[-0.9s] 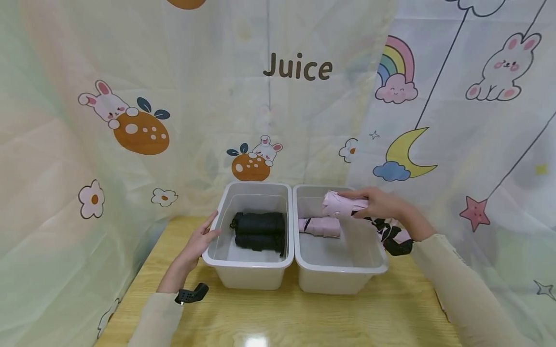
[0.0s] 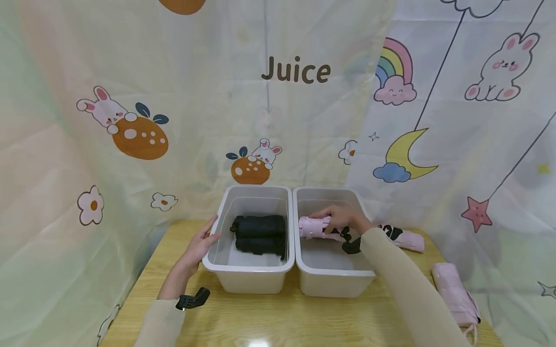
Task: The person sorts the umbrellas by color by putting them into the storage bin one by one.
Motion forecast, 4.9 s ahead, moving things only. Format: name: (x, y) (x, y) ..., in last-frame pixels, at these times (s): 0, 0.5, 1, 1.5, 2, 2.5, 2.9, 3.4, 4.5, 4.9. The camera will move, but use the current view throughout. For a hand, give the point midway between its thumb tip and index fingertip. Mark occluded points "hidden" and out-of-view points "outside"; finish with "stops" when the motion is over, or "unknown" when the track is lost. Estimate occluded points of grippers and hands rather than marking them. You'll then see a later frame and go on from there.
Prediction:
pink folded umbrella with black lining: (321, 228) (320, 236) (320, 238) (320, 240) stops
right hand: (320, 226) (318, 235) (318, 238) (320, 236) (318, 238) (324, 222) (367, 205) (411, 229) (456, 294) (453, 292)

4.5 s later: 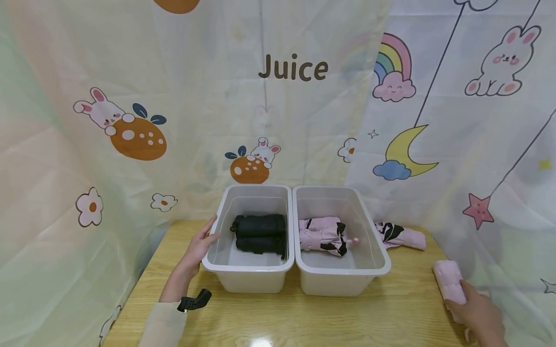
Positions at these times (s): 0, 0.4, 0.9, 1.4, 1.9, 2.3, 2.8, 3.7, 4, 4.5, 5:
plain pink folded umbrella: (454, 289) (453, 287) (453, 283) (442, 253) (432, 221) (393, 195) (347, 198) (319, 211) (317, 214) (318, 219) (319, 219)

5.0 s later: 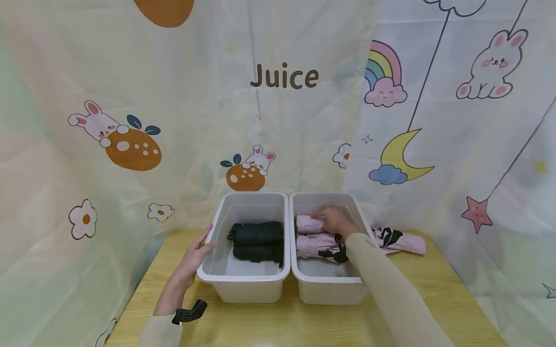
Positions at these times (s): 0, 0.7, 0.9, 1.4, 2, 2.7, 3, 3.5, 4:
pink folded umbrella with black lining: (400, 241) (400, 241) (400, 241) (400, 241) (391, 240) (389, 240) (390, 233) (390, 205) (358, 203)
right hand: (320, 225) (326, 204) (348, 190) (399, 231) (400, 244) (398, 241) (403, 234) (402, 205) (365, 196)

